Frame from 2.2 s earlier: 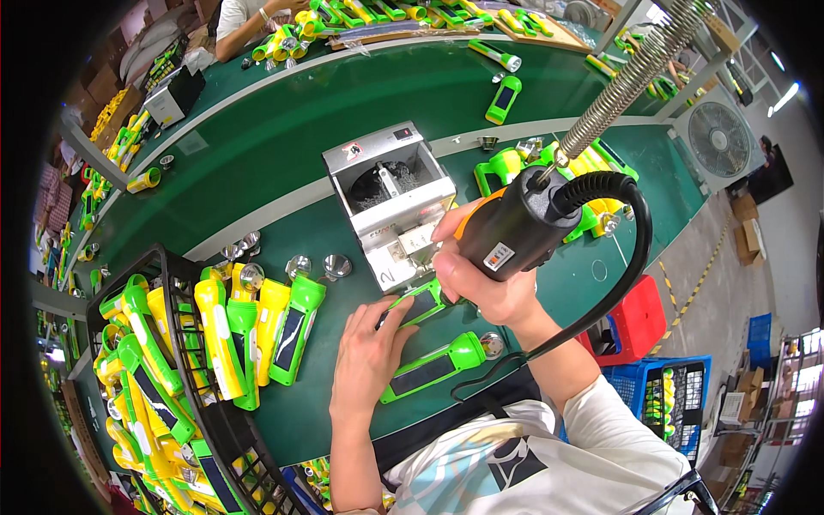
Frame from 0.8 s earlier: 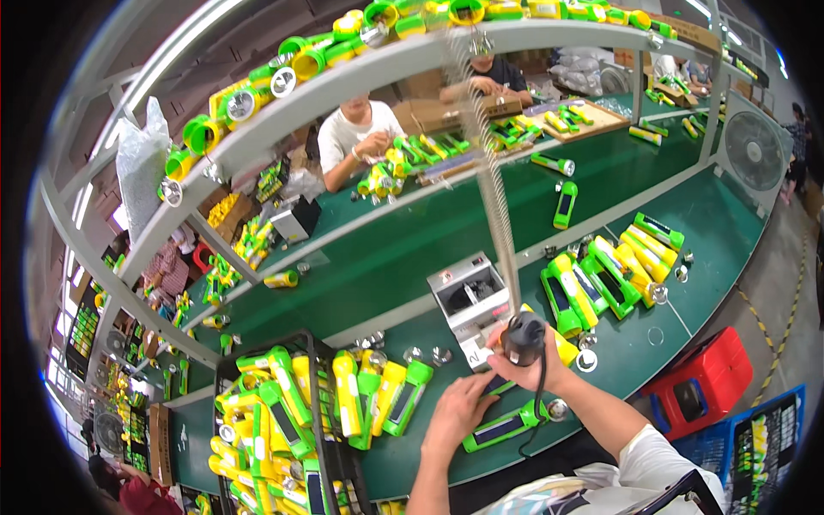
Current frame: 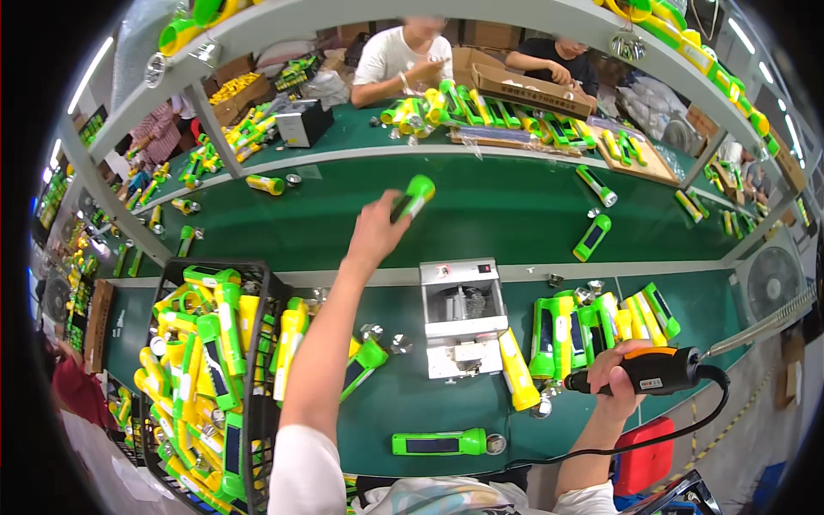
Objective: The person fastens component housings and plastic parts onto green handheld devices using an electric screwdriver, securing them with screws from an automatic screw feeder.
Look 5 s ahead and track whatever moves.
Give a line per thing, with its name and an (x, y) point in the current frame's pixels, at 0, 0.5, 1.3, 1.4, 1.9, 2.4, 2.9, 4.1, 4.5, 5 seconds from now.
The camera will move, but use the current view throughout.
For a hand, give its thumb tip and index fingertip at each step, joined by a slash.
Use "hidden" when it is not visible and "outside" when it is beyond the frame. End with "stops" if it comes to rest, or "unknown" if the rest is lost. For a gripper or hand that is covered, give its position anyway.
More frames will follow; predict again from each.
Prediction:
black and orange electric screwdriver: (644, 372) (640, 375) (568, 361) (558, 362) (503, 281) (538, 342) (493, 275) (540, 342) (511, 288) (461, 362)
green and yellow solar flashlight: (409, 203) (412, 211) (429, 222) stops
green and yellow solar flashlight: (359, 370) (359, 370) (360, 375) (363, 380) (378, 414) (406, 417) (440, 408) (456, 404) stops
left hand: (408, 214)/(398, 194) (415, 217)/(402, 202) (353, 403)/(342, 377) (352, 410)/(342, 381) (354, 435)/(360, 407) (375, 428)/(384, 408) (411, 420)/(418, 398) (418, 418)/(418, 390) (419, 418)/(419, 389) (422, 416)/(417, 374)
right hand: (615, 372)/(623, 345) (613, 368)/(625, 340) (533, 365)/(540, 318) (519, 363)/(527, 320) (465, 299)/(468, 284) (483, 339)/(492, 314) (454, 299)/(459, 284) (475, 340)/(489, 318) (465, 301)/(468, 289) (403, 371)/(408, 346)

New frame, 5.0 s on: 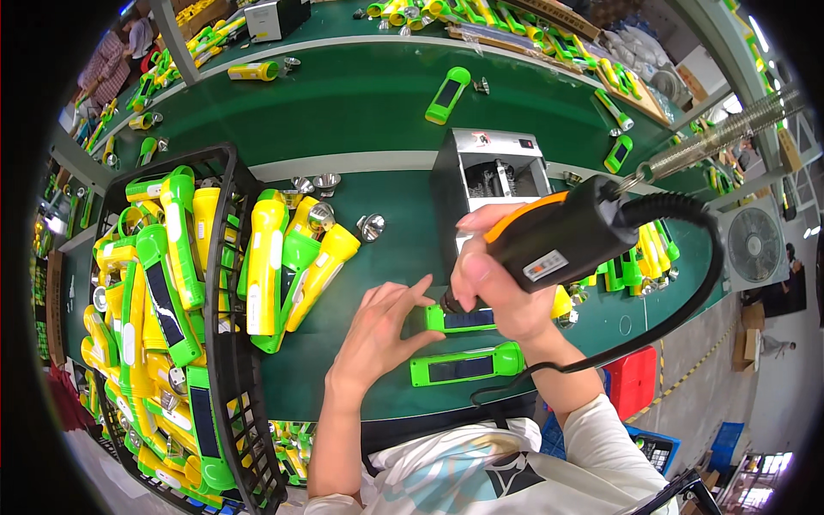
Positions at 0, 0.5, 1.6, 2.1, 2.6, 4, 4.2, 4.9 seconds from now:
black and orange electric screwdriver: (547, 242) (527, 253) (551, 291) (652, 256) (576, 157) (578, 150) (600, 184) (548, 305)
green and yellow solar flashlight: (474, 317) (467, 320) (471, 320) (490, 314) (487, 314) (488, 315) (489, 314) (458, 315)
left hand: (436, 336)/(430, 281) (434, 338)/(426, 274) (440, 337)/(427, 263) (445, 337)/(444, 289) (443, 338)/(440, 293) (443, 340)/(440, 310) stops
right hand: (455, 262)/(462, 223) (443, 271)/(450, 231) (469, 307)/(484, 262) (605, 249)/(603, 212) (516, 172)/(523, 159) (519, 164)/(523, 161) (538, 189)/(543, 177) (460, 309)/(475, 278)

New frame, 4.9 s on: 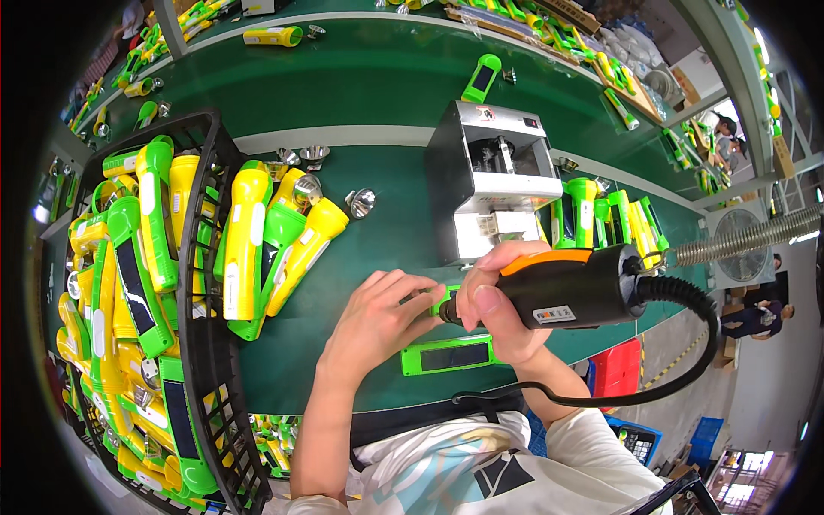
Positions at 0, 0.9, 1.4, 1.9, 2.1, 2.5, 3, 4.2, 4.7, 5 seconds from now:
black and orange electric screwdriver: (560, 288) (507, 323) (674, 251) (657, 230) (643, 228) (637, 178) (644, 220) (608, 226) (592, 254) (628, 273)
green and yellow solar flashlight: (453, 300) (477, 299) (477, 301) (477, 302) stops
left hand: (434, 323)/(437, 296) (427, 322)/(433, 294) (448, 332)/(449, 302) (461, 325)/(466, 303) (460, 325)/(465, 303) (460, 324)/(467, 301) (459, 323)/(466, 300) (457, 322)/(471, 286) stops
right hand: (465, 292)/(481, 258) (434, 331)/(442, 292) (639, 251)/(628, 205) (620, 221)/(611, 183) (593, 222)/(592, 185) (570, 166)/(577, 151) (572, 200)/(582, 176) (544, 225)/(549, 205) (523, 251)/(541, 243) (558, 264)/(571, 243)

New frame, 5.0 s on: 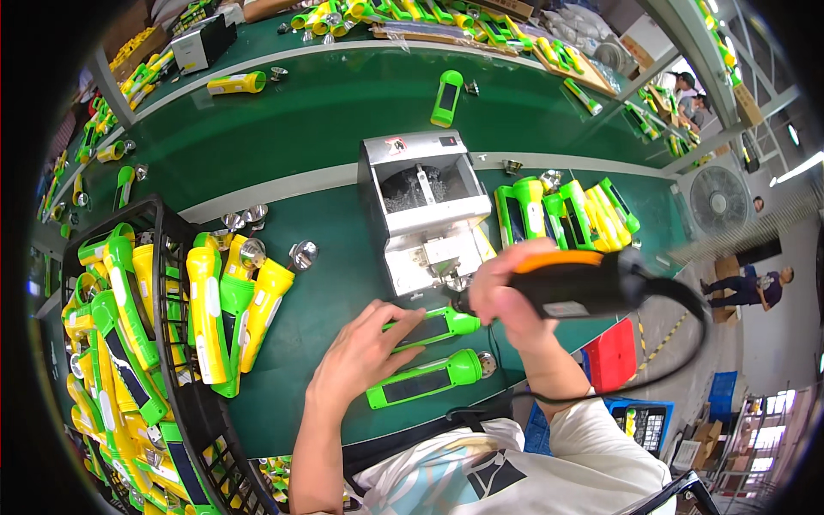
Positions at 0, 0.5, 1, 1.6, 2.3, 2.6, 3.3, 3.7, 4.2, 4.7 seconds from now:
black and orange electric screwdriver: (566, 286) (578, 245) (588, 223) (546, 175) (585, 225) (574, 208) (569, 281) (552, 304) (521, 344) (626, 329)
green and yellow solar flashlight: (426, 328) (424, 326) (424, 326) (424, 326) (426, 324) (429, 325) (427, 329) (425, 330) (423, 353) (393, 397)
left hand: (417, 349)/(421, 316) (411, 351)/(415, 318) (411, 351)/(416, 317) (411, 353)/(415, 317) (412, 350)/(418, 315) (413, 351)/(418, 314) (411, 349)/(418, 316) (410, 348)/(417, 315) (412, 352)/(418, 318) (343, 369)/(337, 321)
right hand: (484, 291)/(497, 264) (501, 246)/(505, 205) (509, 214)/(508, 189) (465, 180)/(472, 172) (479, 219)/(488, 240) (478, 211)/(483, 185) (486, 286)/(502, 252) (467, 307)/(488, 277) (452, 343)/(472, 317) (557, 338)/(575, 306)

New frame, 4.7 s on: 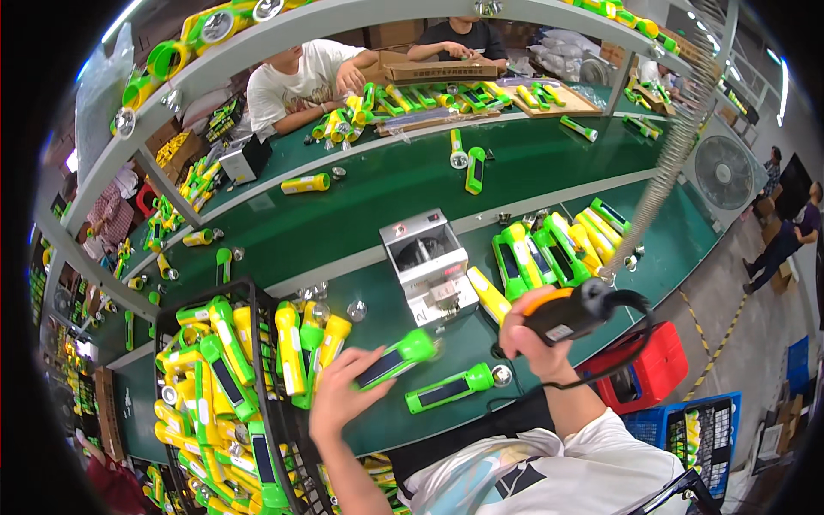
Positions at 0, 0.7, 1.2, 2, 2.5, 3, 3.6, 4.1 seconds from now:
black and orange electric screwdriver: (564, 315) (587, 251) (583, 271) (570, 263) (550, 274) (521, 276) (505, 266) (479, 234)
green and yellow solar flashlight: (393, 360) (424, 187) (423, 200) stops
green and yellow solar flashlight: (305, 184) (305, 184) (295, 187) (354, 286) (427, 363) (414, 372) (426, 367) (438, 357)
left hand: (388, 383)/(382, 349) (396, 214)/(391, 195) (333, 184)/(337, 175) (354, 300)/(340, 254) (433, 379)/(432, 347) (395, 398)/(385, 378) (408, 396)/(403, 375) (417, 386)/(414, 363)
right hand: (507, 331)/(516, 307) (546, 254)/(552, 245) (542, 269)/(553, 256) (527, 276)/(534, 256) (498, 280)/(495, 250) (478, 283)/(479, 250) (464, 278)/(464, 245) (438, 255)/(437, 241)

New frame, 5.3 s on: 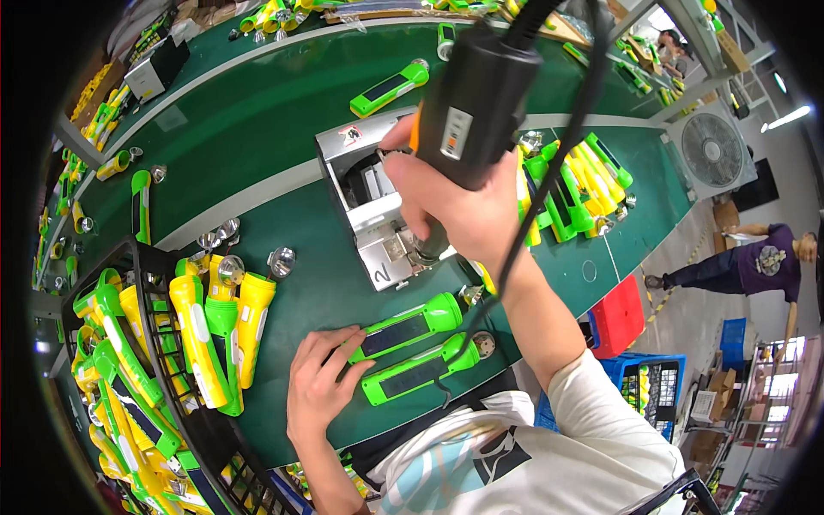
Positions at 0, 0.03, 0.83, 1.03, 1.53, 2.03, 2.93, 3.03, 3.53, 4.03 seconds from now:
black and orange electric screwdriver: (466, 118) (480, 125) (500, 130) (542, 156) (478, 115) (541, 213) (441, 112) (484, 131) (546, 257) (494, 150)
right hand: (399, 170)/(398, 145) (400, 169)/(399, 145) (412, 161)/(416, 139) (427, 195)/(427, 155) (398, 159)/(406, 149) (438, 220)/(449, 182) (375, 158)/(384, 151) (398, 170)/(406, 153) (446, 268)/(459, 211) (413, 181)/(421, 156)

